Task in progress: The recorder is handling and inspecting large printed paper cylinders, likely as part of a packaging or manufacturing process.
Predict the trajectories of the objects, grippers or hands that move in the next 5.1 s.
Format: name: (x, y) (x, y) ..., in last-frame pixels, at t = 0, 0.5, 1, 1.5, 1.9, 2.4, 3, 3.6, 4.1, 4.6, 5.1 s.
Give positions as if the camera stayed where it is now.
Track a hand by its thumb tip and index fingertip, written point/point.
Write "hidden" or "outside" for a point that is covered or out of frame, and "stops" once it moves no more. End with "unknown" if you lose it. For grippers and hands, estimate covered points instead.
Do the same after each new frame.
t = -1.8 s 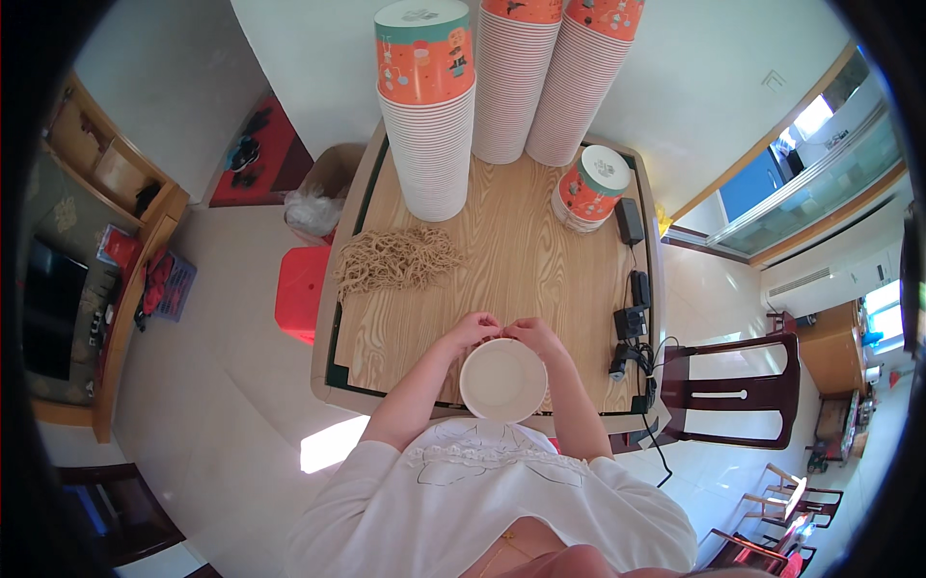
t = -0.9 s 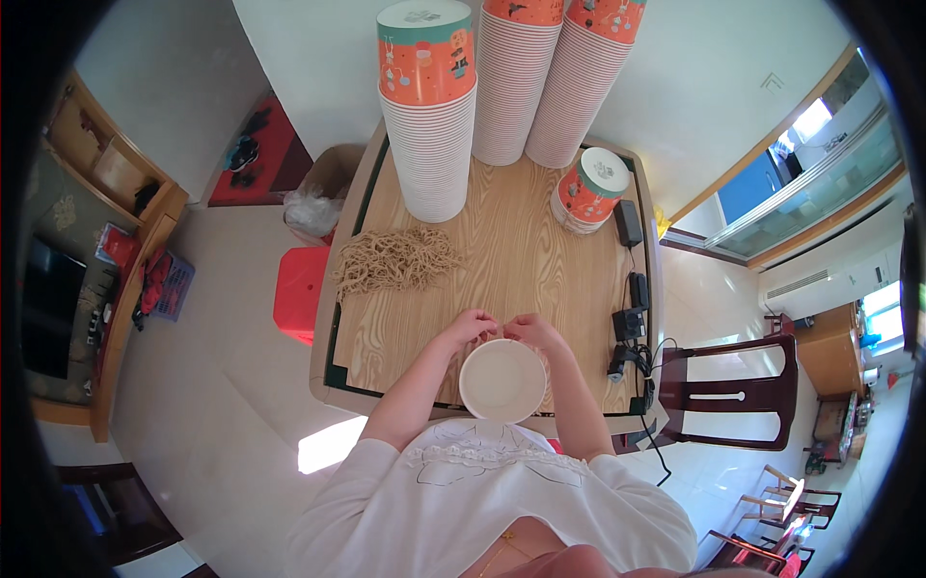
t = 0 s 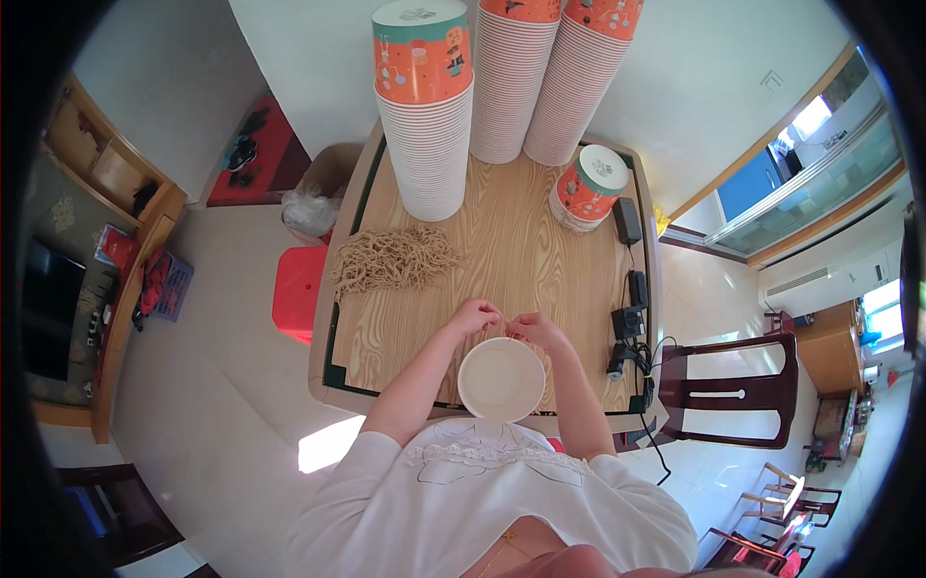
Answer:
printed paper bucket with white interior: (501, 380) (502, 380) (501, 382) (502, 380) (502, 381) (502, 381) (500, 383) (501, 380) (502, 345) (513, 305) (515, 303)
piece of brown twine: (503, 322) (506, 320) (507, 333) (508, 335) (506, 334) (506, 333) (504, 334) (498, 331) (529, 313) (555, 311) (557, 308)
left hand: (499, 317)/(500, 317) (505, 320)/(505, 313) (490, 316)/(491, 306) (500, 341)/(503, 337) (502, 340)/(502, 338) (499, 339)/(501, 336) (499, 339)/(500, 337) (498, 336)/(498, 334) (468, 314)/(469, 310) (435, 308)/(437, 305) (473, 312)/(464, 294)
right hand: (509, 327)/(509, 333) (511, 319)/(509, 327) (511, 333)/(512, 341) (512, 336)/(512, 343) (515, 329)/(508, 336) (512, 336)/(508, 340) (510, 336)/(508, 339) (507, 343)/(504, 333) (528, 320)/(530, 312) (548, 316)/(560, 297) (563, 287)/(563, 285)

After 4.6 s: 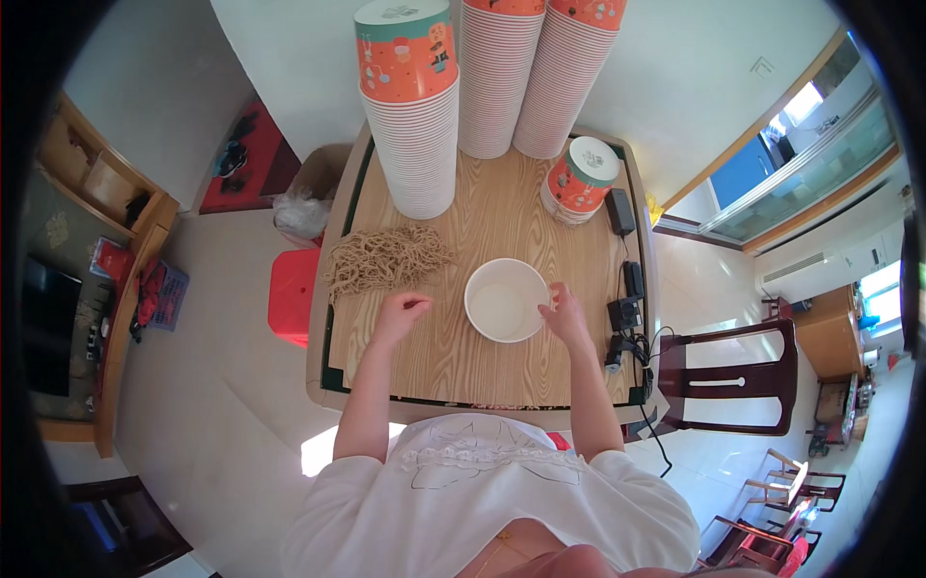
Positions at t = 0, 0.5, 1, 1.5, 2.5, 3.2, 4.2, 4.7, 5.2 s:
printed paper bucket with white interior: (506, 301) (508, 298) (494, 305) (482, 322) (455, 297) (475, 327) (498, 346) stops
piece of brown twine: (548, 305) (551, 302) hidden hidden (500, 321) (509, 312) (495, 306) (496, 306) (498, 316)
left hand: (427, 307)/(429, 303) (467, 310)/(457, 292) (458, 317)/(455, 292) (445, 325)/(449, 301) (419, 301)/(422, 286) (439, 306)/(445, 290) (486, 306)/(496, 304) (500, 318)/(504, 319) (491, 322)/(489, 324)
right hand: (542, 310)/(553, 291) (556, 280)/(556, 278) (530, 308)/(525, 310) (541, 298)/(540, 291) (513, 319)/(515, 305) (535, 323)/(531, 319) (506, 305)/(506, 286) (503, 306)/(505, 304) (514, 318)/(515, 304)

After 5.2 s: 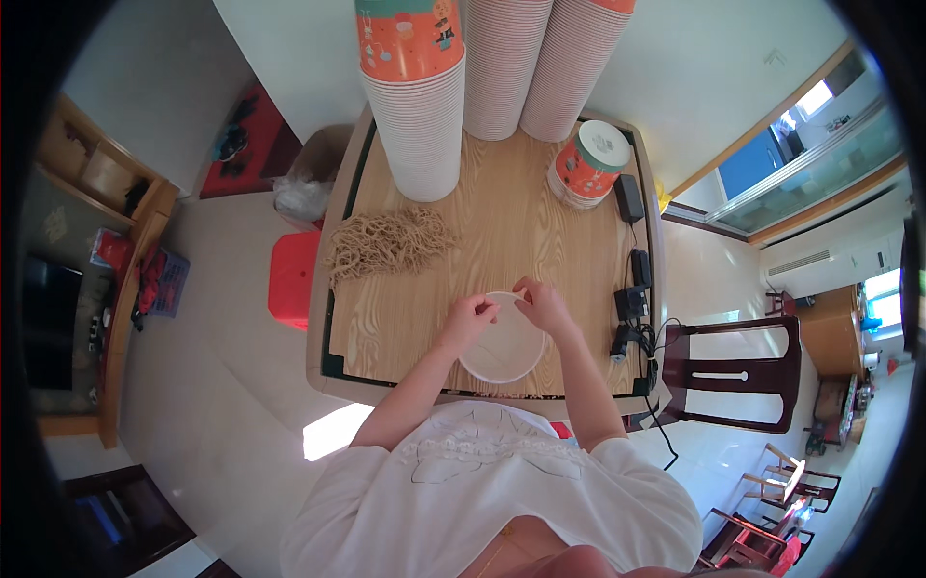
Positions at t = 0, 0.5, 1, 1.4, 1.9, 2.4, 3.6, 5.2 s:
printed paper bucket with white interior: (501, 340) (473, 322) stops

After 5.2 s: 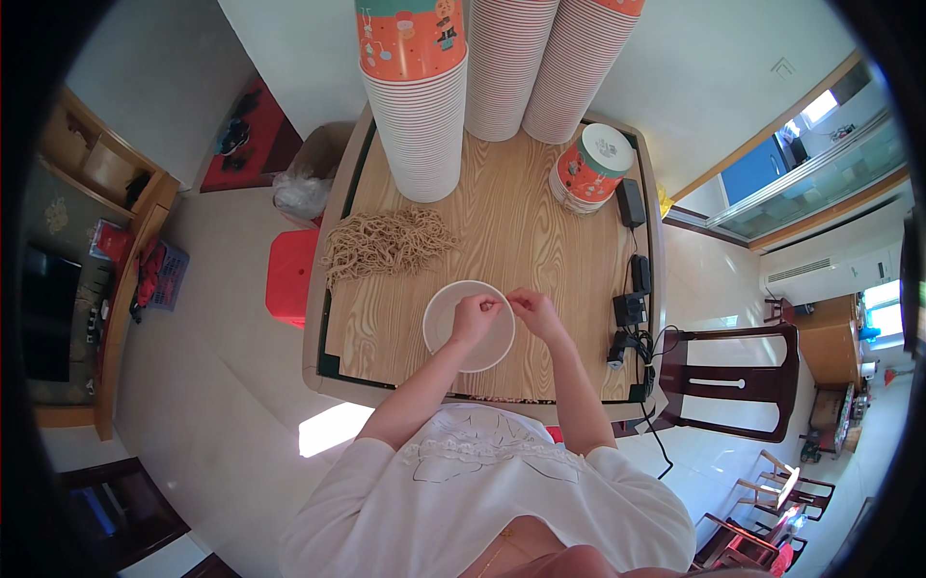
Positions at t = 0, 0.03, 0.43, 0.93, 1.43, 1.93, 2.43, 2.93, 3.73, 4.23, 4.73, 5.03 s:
printed paper bucket with white interior: (469, 327) (469, 326) (469, 336) (506, 357) (504, 359) (507, 360) (507, 362) (508, 361) (507, 363) (515, 359) stops
piece of brown twine: (505, 301) (505, 300) (504, 297) (501, 320) (489, 356) (492, 357) (493, 359) (495, 360) (496, 360) (509, 352) stops

